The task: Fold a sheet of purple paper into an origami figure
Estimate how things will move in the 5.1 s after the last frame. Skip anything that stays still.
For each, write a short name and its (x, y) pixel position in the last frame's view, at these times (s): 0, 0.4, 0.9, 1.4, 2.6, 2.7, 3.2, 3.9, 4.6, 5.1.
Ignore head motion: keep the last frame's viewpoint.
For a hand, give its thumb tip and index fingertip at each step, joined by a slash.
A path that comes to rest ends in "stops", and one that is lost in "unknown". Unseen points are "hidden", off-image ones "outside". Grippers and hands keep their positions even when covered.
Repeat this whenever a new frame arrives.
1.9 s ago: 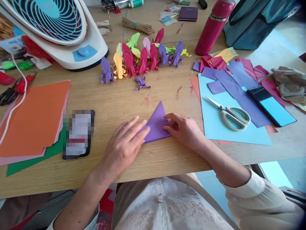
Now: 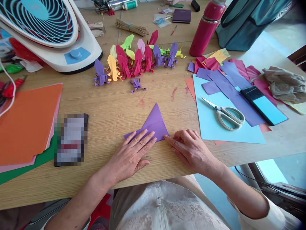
right hand: (174, 146)/(163, 136) (173, 147)/(163, 138) (169, 150)/(161, 140) (168, 151)/(160, 140) (168, 152)/(163, 139) (168, 152)/(164, 140) (172, 151)/(167, 141) (174, 146)/(168, 137) (177, 141)/(171, 138) (176, 130)/(169, 128)

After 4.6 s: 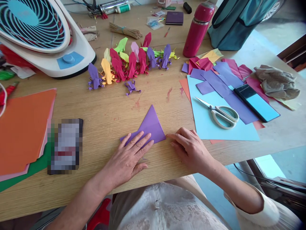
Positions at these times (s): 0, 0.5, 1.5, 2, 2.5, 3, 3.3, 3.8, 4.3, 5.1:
left hand: (149, 165)/(154, 142) (157, 161)/(160, 139) (156, 162)/(162, 141) (158, 164)/(163, 142) (158, 165)/(161, 140) (158, 163)/(162, 140) (158, 163)/(163, 140) (158, 163)/(163, 141) (163, 164)/(165, 139) (162, 165)/(165, 141)
right hand: (174, 142)/(167, 139) (172, 131)/(165, 129) (157, 123)/(157, 124) (165, 130)/(157, 123) (167, 134)/(155, 121) (168, 133)/(156, 124) (166, 136)/(155, 124) (168, 134)/(155, 123) (168, 132)/(156, 121) (165, 120)/(154, 113)

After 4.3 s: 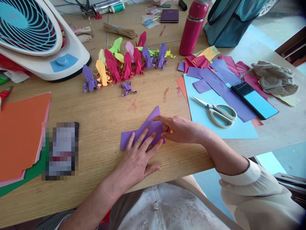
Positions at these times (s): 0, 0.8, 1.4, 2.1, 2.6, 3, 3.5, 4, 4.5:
left hand: (161, 166)/(162, 140) (160, 166)/(163, 142) (162, 161)/(162, 135) (158, 160)/(164, 139) (157, 138)/(158, 127) (153, 131)/(158, 125) (152, 133)/(151, 125) (155, 132)/(155, 126) (156, 133)/(159, 125)
right hand: (165, 133)/(153, 122) (162, 121)/(151, 114) stops

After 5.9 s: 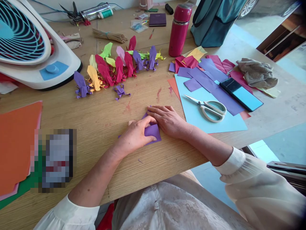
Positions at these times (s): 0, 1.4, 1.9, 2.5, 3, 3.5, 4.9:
left hand: (153, 138)/(156, 125) (155, 138)/(154, 129) (156, 137)/(156, 129) (158, 138)/(155, 127) (161, 136)/(156, 126) (157, 135)/(156, 126) (138, 134)/(141, 128)
right hand: (155, 121)/(146, 114) (154, 122)/(146, 114) (153, 122)/(146, 114) (154, 123)/(146, 114) (154, 123)/(146, 114) (159, 120)/(150, 112) (169, 149)/(159, 146)

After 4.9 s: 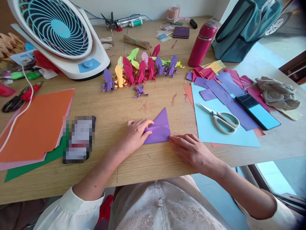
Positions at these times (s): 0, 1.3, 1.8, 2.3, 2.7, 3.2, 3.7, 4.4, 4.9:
left hand: (150, 131)/(154, 126) (178, 167)/(167, 141) (176, 165)/(165, 141) (165, 169)/(157, 146) (163, 170)/(153, 145) (165, 168)/(155, 144) (165, 167)/(155, 144) (165, 166)/(155, 144) (166, 169)/(156, 145)
right hand: (178, 150)/(169, 145) (178, 152)/(170, 145) (178, 152)/(171, 145) (179, 150)/(171, 144) (179, 150)/(171, 145) (174, 151)/(160, 144) (169, 153)/(160, 143) (180, 147)/(179, 146) (172, 150)/(162, 145)

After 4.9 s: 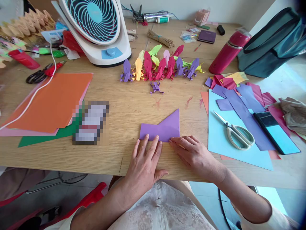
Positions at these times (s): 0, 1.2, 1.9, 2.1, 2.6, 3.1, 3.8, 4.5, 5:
folded purple paper sheet: (163, 129) (163, 129) (164, 129) (163, 129) (163, 130) (163, 129) (162, 131) (161, 130) (154, 131)
left hand: (169, 170)/(162, 144) (149, 144)/(155, 139) (158, 140)/(158, 113) (153, 140)/(154, 111) (140, 139)/(140, 109) (136, 134)/(147, 120) (145, 130)/(146, 118) (158, 131)/(158, 123) (119, 116)/(152, 109)
right hand: (178, 152)/(169, 146) (178, 150)/(168, 143) (179, 150)/(169, 143) (178, 150)/(169, 143) (179, 150)/(167, 143) (178, 149)/(170, 141) (176, 143)/(167, 137) (175, 141)/(170, 131) (180, 143)/(174, 147)

